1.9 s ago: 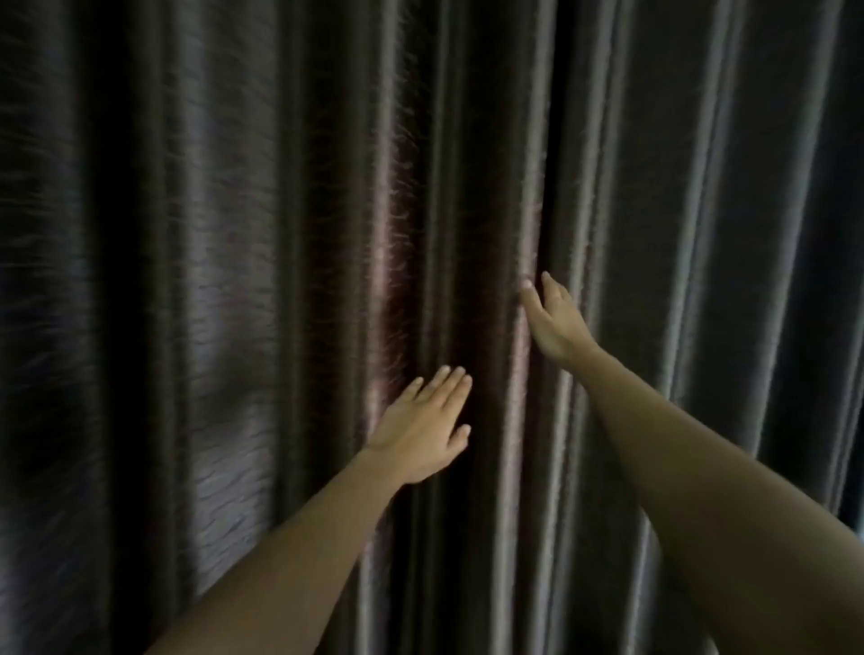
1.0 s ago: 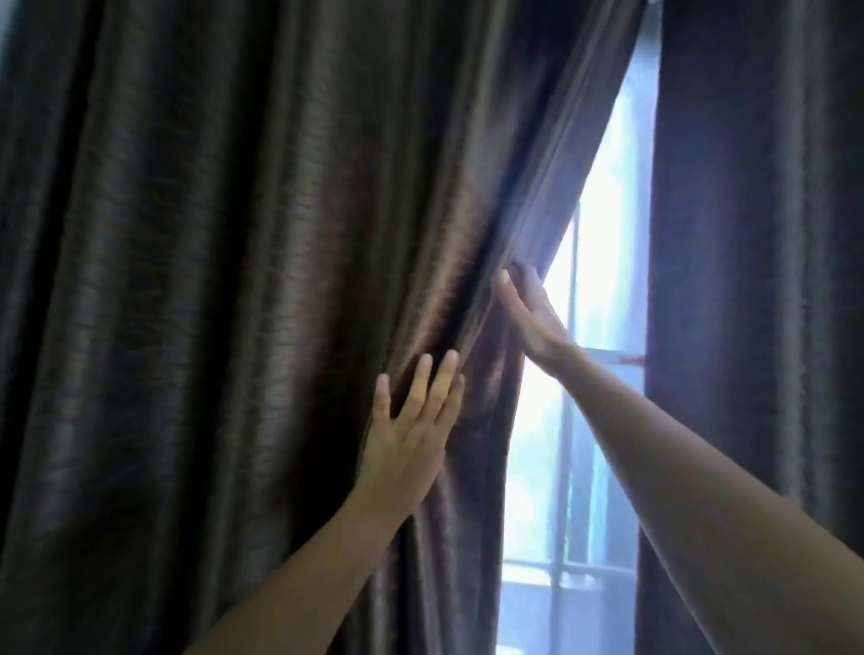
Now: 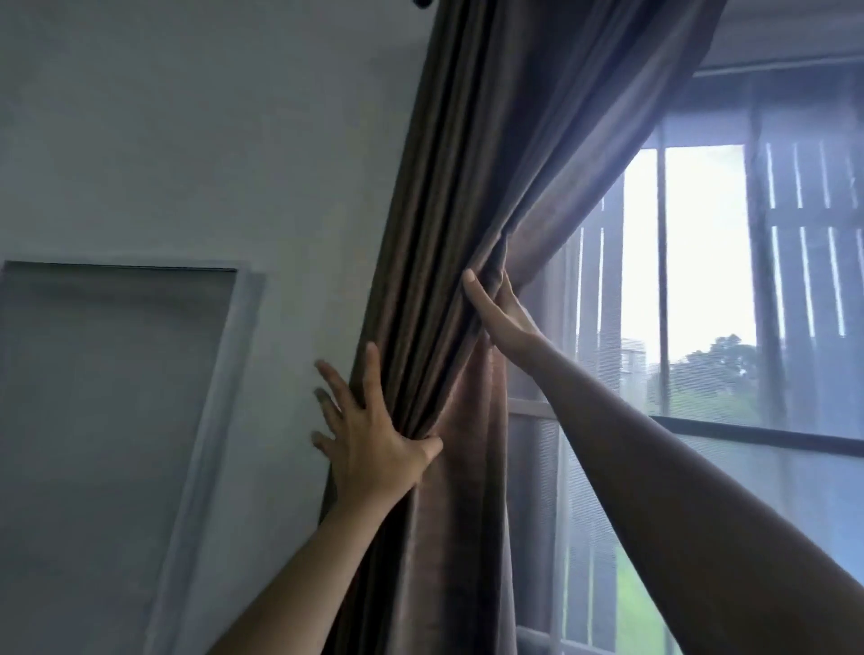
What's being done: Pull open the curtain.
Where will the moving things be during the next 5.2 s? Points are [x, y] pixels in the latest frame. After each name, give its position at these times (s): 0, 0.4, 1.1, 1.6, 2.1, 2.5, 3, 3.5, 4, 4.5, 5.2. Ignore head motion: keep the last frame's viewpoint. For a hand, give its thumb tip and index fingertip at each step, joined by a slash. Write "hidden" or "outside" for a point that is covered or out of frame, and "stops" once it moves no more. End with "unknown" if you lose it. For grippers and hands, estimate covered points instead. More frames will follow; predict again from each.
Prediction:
brown curtain panel: [445, 317] [372, 326] [426, 341] [592, 429] [592, 429] hidden hidden hidden hidden hidden hidden
left hand: [436, 432]/[360, 341] [356, 423]/[349, 401] [431, 440]/[353, 369] [831, 500]/[742, 398] outside outside outside outside unknown
right hand: [458, 269]/[477, 242] [348, 263]/[373, 250] [466, 282]/[448, 285] outside/[833, 377] outside outside outside unknown

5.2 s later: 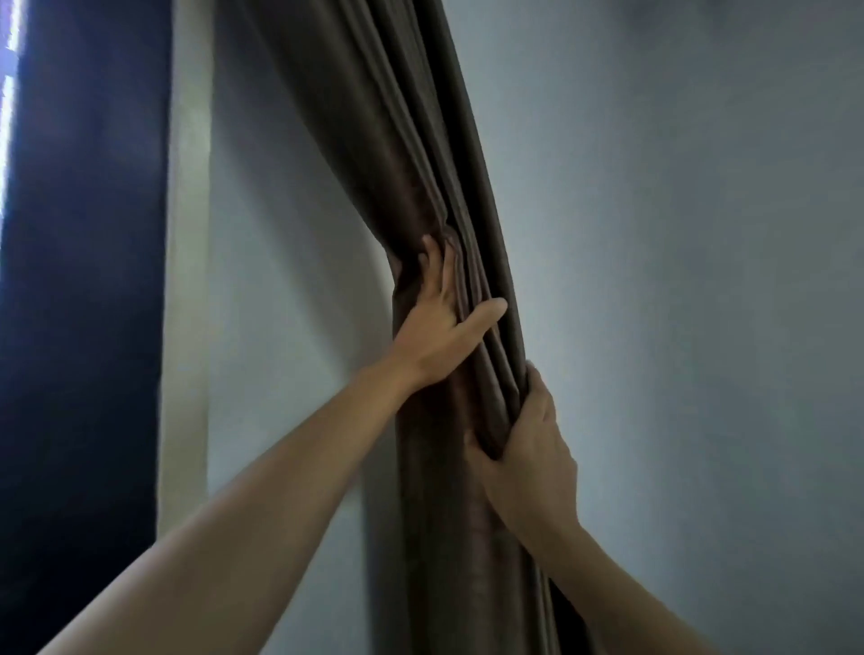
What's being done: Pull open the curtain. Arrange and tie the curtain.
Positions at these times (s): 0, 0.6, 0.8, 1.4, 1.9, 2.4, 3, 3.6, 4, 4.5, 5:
brown curtain panel: [466, 365] [254, 305] [170, 309] hidden outside outside outside outside hidden outside outside
left hand: [494, 302]/[440, 241] [287, 494]/[233, 380] [226, 571]/[149, 422] outside outside outside outside outside outside outside outside
right hand: [454, 432]/[516, 356] [371, 448]/[306, 419] [324, 497]/[309, 412] [101, 649]/[245, 452] outside outside outside outside outside outside outside

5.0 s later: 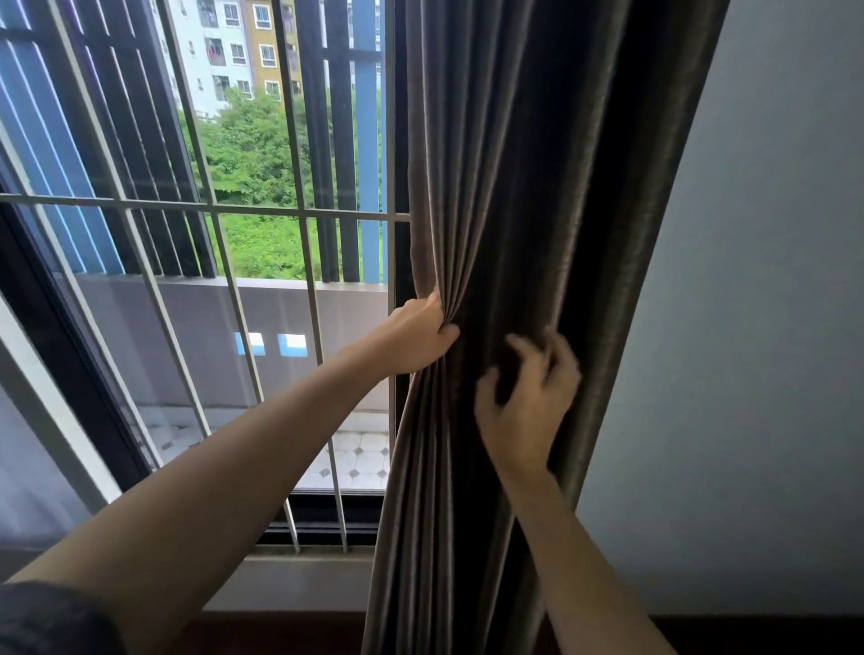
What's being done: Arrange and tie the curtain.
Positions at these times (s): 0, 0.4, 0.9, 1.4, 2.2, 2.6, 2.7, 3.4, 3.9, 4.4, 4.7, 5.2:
brown curtain panel: [520, 311] [519, 320] [511, 302] [480, 308] [477, 290] [466, 280] [470, 281] [490, 293] [483, 293] [503, 295] [522, 304] [543, 319]
brown fabric curtain tieback: hidden hidden hidden [497, 476] [497, 476] [497, 476] [497, 476] [497, 476] [497, 476] [497, 476] [497, 476] [503, 457]
left hand: [452, 327]/[444, 314] [455, 325]/[453, 300] [458, 324]/[449, 291] [468, 322]/[467, 300] [457, 344]/[453, 353] [447, 342]/[456, 351] [447, 339]/[452, 351] [466, 311]/[447, 310] [464, 309]/[440, 317] [487, 322]/[475, 323] [509, 324]/[499, 323] [498, 335]/[499, 354]
right hand: [492, 365]/[520, 332] [464, 419]/[471, 371] [500, 384]/[521, 333] [470, 427]/[466, 381] [502, 331]/[494, 325] [507, 300]/[486, 300] [509, 293]/[484, 299] [517, 306]/[501, 312] [496, 345]/[470, 338] [415, 388]/[461, 355] [430, 365]/[481, 350] [503, 391]/[535, 368]

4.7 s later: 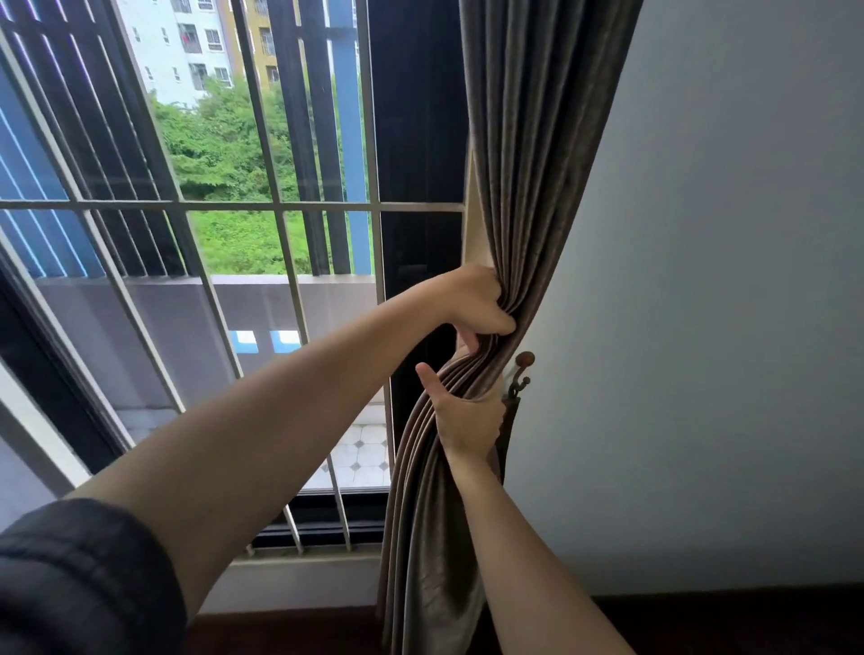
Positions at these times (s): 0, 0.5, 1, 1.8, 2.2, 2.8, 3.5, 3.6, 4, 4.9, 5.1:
brown curtain panel: [520, 297] [543, 310] [621, 315] [530, 303] [473, 313] [460, 317] [481, 312] [478, 311] [483, 296] [483, 287] [481, 304]
brown fabric curtain tieback: [506, 439] [504, 454] [503, 463] [384, 404] [381, 430] [366, 476] [431, 509] [465, 507] [507, 468] [520, 457] [529, 453]
left hand: [507, 320]/[496, 320] [495, 331]/[497, 350] [516, 407]/[502, 405] [426, 382]/[401, 383] [422, 395]/[409, 396] [426, 415]/[408, 413] [466, 410]/[465, 430] [477, 411]/[477, 424] [494, 413]/[496, 427] [497, 376]/[467, 389] [495, 377]/[473, 393]
right hand: [424, 367]/[478, 347] [503, 389]/[536, 363] [575, 381]/[594, 363] [495, 381]/[501, 358] [442, 379]/[457, 356] [423, 354]/[479, 312] [439, 318]/[479, 305] [443, 319]/[476, 306] [451, 314]/[465, 315] [454, 322]/[457, 308] [504, 394]/[500, 341]

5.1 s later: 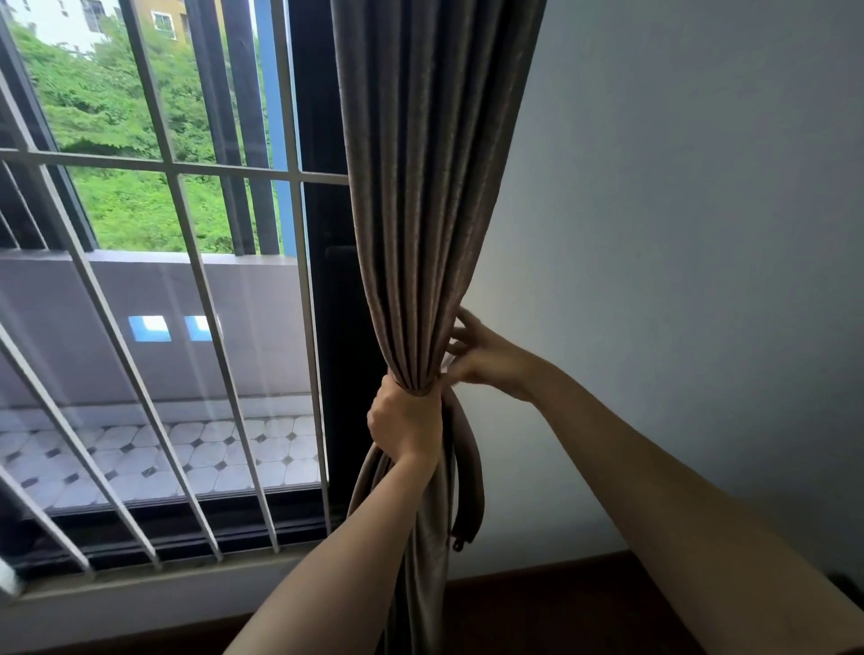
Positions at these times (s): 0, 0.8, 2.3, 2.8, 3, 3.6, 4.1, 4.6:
brown curtain panel: [416, 290] [423, 292] [452, 287] [453, 292] [448, 288] [439, 287] [418, 295] [424, 291]
brown fabric curtain tieback: [463, 446] [466, 423] [427, 412] [429, 411] [427, 411] [415, 410] [405, 406] [408, 406]
left hand: [430, 368]/[406, 385] [448, 395]/[421, 379] [419, 383]/[426, 367] [395, 367]/[404, 363] [376, 377]/[390, 366] [368, 364]/[366, 352] [356, 387]/[350, 391] [368, 381]/[339, 398]
right hand: [438, 387]/[435, 330] [437, 363]/[436, 341] [422, 402]/[432, 358] [428, 403]/[430, 365] [425, 402]/[425, 364] [417, 402]/[417, 365] [392, 371]/[450, 301] [454, 383]/[451, 369]

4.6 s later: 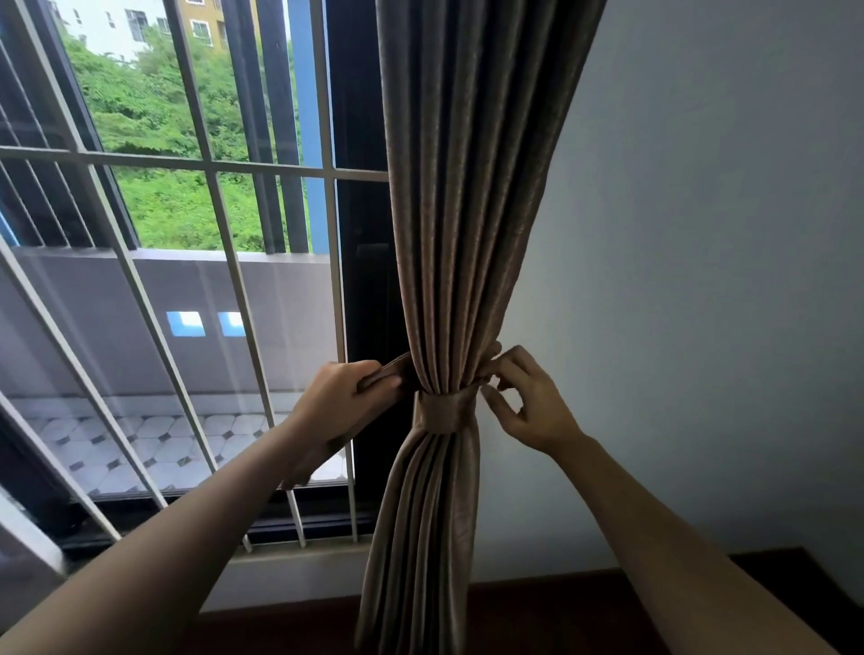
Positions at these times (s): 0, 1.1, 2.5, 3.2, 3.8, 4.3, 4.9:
brown curtain panel: [456, 290] [452, 300] [428, 286] [430, 292] [431, 295] [441, 310] [444, 301]
brown fabric curtain tieback: [439, 408] [429, 440] [457, 377] [457, 384] [452, 388] [438, 411] [446, 402]
left hand: [398, 381]/[369, 397] [450, 393]/[447, 402] [440, 361]/[412, 350] [441, 359]/[403, 348] [444, 366]/[410, 353] [420, 451]/[402, 461] [433, 415]/[425, 382]
right hand: [486, 386]/[483, 371] [472, 395]/[467, 388] [514, 387]/[518, 382] [496, 375]/[495, 363] [475, 407]/[476, 406] [455, 443]/[462, 427] [473, 412]/[468, 369]

